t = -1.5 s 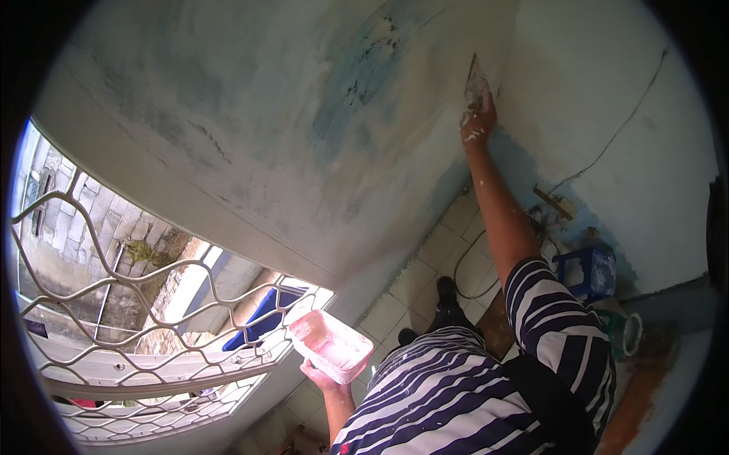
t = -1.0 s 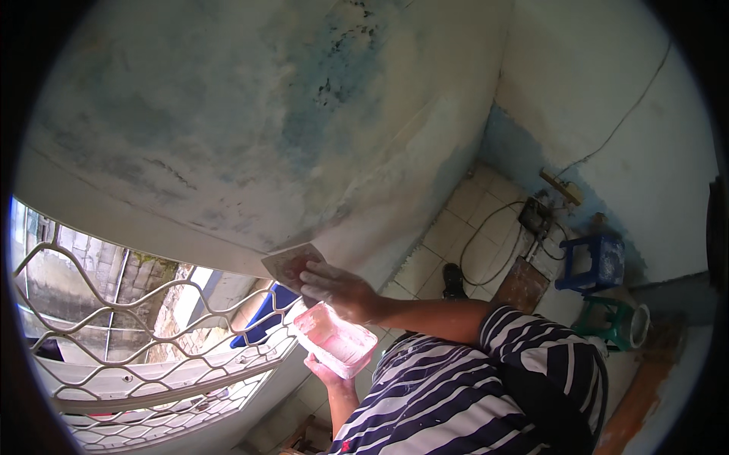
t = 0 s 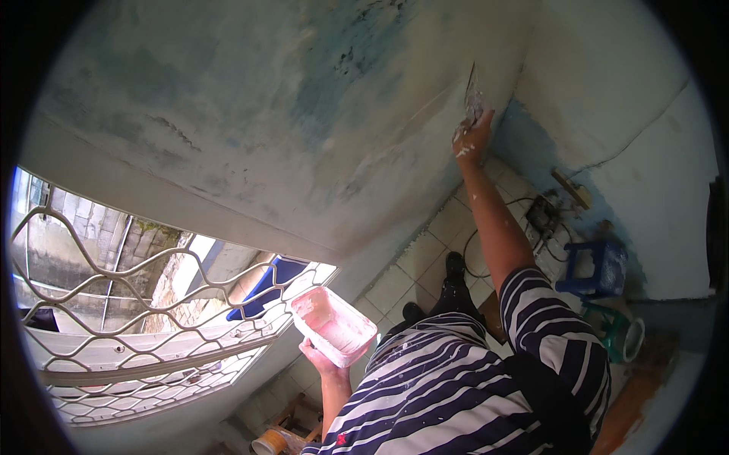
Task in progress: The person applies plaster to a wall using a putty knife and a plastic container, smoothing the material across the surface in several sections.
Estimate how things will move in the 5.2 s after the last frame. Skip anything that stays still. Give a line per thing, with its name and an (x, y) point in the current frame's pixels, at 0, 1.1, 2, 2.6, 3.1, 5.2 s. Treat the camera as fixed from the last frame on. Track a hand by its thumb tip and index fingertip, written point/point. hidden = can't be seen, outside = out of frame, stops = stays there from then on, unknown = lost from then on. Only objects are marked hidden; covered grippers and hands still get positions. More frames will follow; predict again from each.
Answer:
pink plastic container: (334, 325) (326, 341) (355, 255) (412, 228) (434, 211) (387, 255)
plaster-covered red putty knife: (473, 93) (349, 257) (389, 227) (450, 193) (488, 224) (330, 57)
left hand: (305, 337)/(317, 317) (298, 353)/(309, 329) (320, 267)/(339, 234) (376, 227)/(387, 208) (407, 215)/(404, 197) (351, 247)/(375, 234)
right hand: (461, 122)/(471, 109) (365, 269)/(357, 253) (409, 248)/(397, 207) (470, 232)/(459, 181) (496, 245)/(483, 215) (347, 99)/(345, 60)

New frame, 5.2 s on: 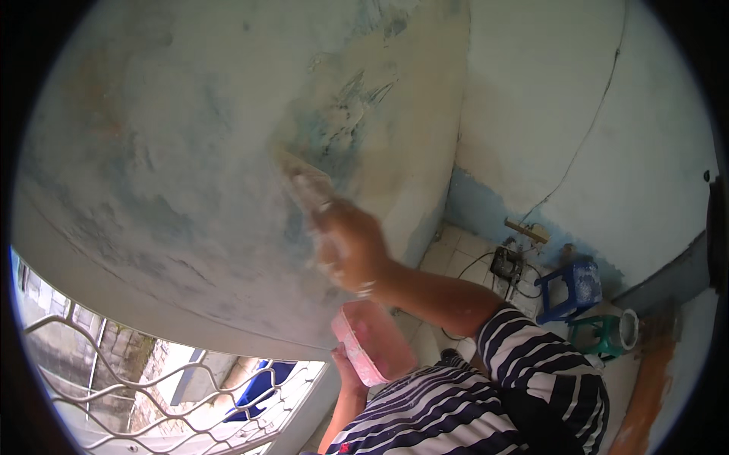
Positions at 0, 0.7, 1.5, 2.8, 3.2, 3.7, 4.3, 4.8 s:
pink plastic container: (372, 341) (363, 346) (352, 371) (317, 413) (313, 407) (325, 400) (334, 390) (326, 403)
plaster-covered red putty knife: (305, 185) (416, 67) (298, 282) (413, 146) (390, 206) (340, 271) (396, 197) (371, 281)
left hand: (339, 341)/(358, 326) (329, 352)/(344, 335) (326, 378)/(339, 356) (292, 424)/(299, 398) (285, 415)/(299, 393) (293, 408)/(309, 388) (306, 396)/(316, 379) (299, 407)/(310, 390)
right hand: (323, 222)/(318, 189) (413, 99)/(404, 99) (324, 312)/(294, 287) (413, 171)/(390, 179) (399, 241)/(392, 235) (351, 297)/(344, 278) (396, 225)/(391, 215) (382, 291)/(369, 267)

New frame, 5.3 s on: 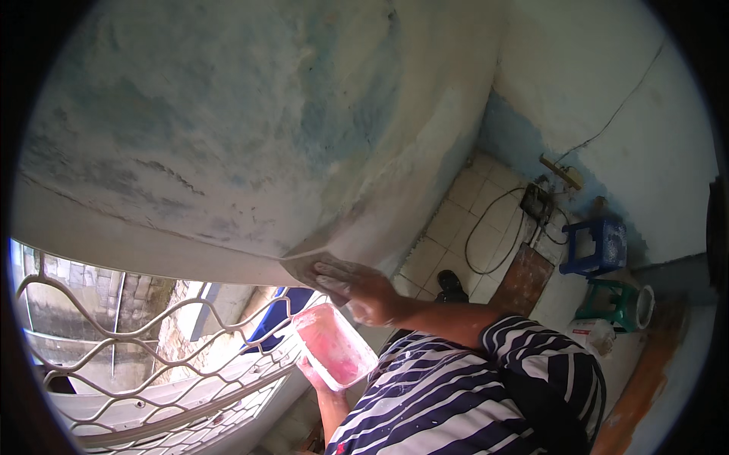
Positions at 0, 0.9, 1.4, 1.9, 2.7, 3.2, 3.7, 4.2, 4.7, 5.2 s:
pink plastic container: (344, 333) (342, 329) (345, 330) (338, 330) (339, 330) (359, 306) (379, 275) (394, 273) (397, 256) (385, 279)
plaster-covered red putty knife: (316, 272) (430, 44) outside outside (341, 91) outside outside outside (421, 162) (413, 295)
right hand: (345, 289)/(325, 280) (431, 45)/(421, 43) (465, 23)/(461, 18) outside (367, 117)/(366, 96) (401, 24)/(403, 11) (413, 11)/outside outside (451, 160)/(440, 147) (454, 291)/(432, 295)

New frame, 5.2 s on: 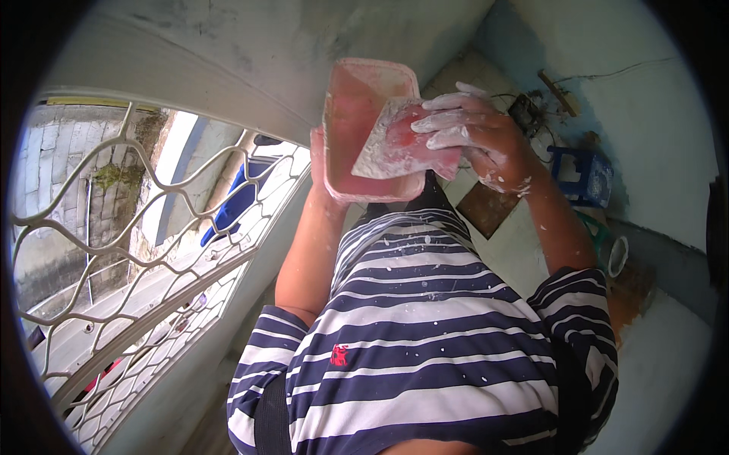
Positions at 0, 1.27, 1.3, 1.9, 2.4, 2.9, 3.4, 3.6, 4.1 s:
pink plastic container: (367, 127) (387, 152) (386, 150) (384, 147) (377, 129) (362, 113) (365, 120) (346, 122) (315, 129)
plaster-covered red putty knife: (404, 140) (489, 134) (491, 132) (462, 130) (454, 77) (434, 78) (431, 107) (404, 94) (358, 138)
left hand: (340, 114)/(371, 103) (341, 135)/(378, 126) (338, 135)/(376, 126) (335, 136)/(368, 122) (330, 121)/(354, 104) (308, 122)/(332, 99) (310, 127)/(335, 97) (286, 136)/(326, 105) (262, 153)/(294, 106)
right hand: (456, 143)/(431, 139) (524, 160)/(503, 150) (528, 158)/(508, 148) (508, 161)/(491, 148) (501, 94)/(498, 55) (467, 91)/(471, 54) (456, 118)/(470, 86) (431, 106)/(440, 79) (376, 148)/(370, 124)

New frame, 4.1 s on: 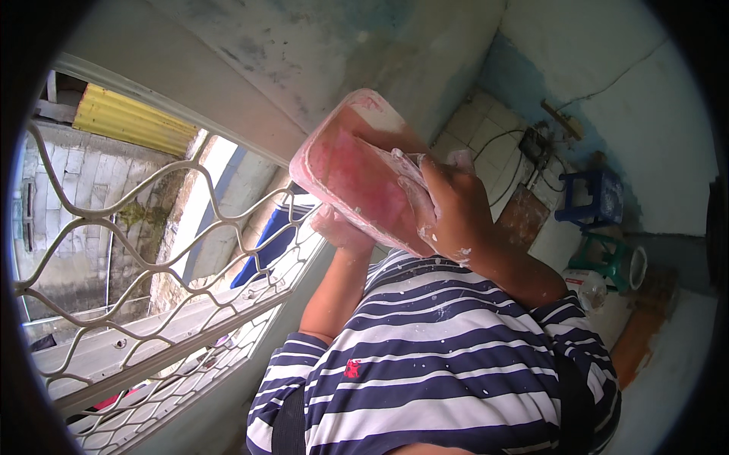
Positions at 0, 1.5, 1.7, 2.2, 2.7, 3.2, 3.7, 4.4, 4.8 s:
pink plastic container: (362, 171) (383, 193) (391, 196) (377, 216) (368, 229) (359, 229) (360, 227) (353, 236) (344, 247)
plaster-covered red putty knife: (401, 177) (441, 161) (475, 74) outside (317, 13) (317, 84) (323, 121) outside (432, 25)
left hand: (317, 191)/(344, 151) (352, 185)/(366, 176) (354, 191)/(374, 180) (332, 222)/(351, 198) (326, 232)/(348, 212) (321, 233)/(341, 213) (320, 228)/(342, 204) (315, 239)/(337, 214) (306, 250)/(331, 222)
right hand: (416, 186)/(411, 165) (465, 158)/(449, 139) (505, 72)/(489, 52) outside (337, 43)/(331, 4) (345, 103)/(326, 66) (358, 114)/(343, 81) outside (419, 62)/(412, 49)

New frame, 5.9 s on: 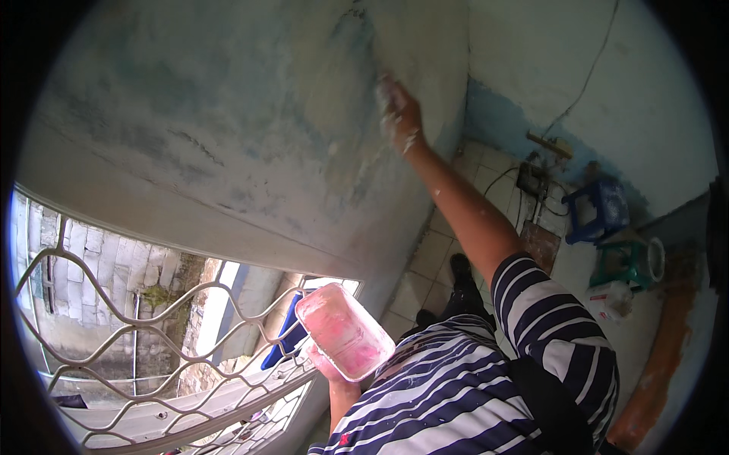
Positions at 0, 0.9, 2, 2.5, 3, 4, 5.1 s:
pink plastic container: (344, 332) (358, 311) (367, 300) (364, 295) (382, 292) (414, 242) (502, 238)
plaster-covered red putty knife: (384, 89) outside outside (360, 190) (426, 311) (446, 241) (518, 225)
left hand: (309, 340)/(329, 314) (318, 325)/(339, 295) (334, 312)/(351, 287) (334, 296)/(355, 272) (352, 280)/(376, 263) (388, 220)/(411, 209) (531, 226)/(521, 191)
right hand: (387, 121)/(381, 94) outside/(400, 1) outside (405, 193)/(382, 176) (472, 315)/(448, 322) (484, 226)/(456, 224) (531, 216)/(509, 215)

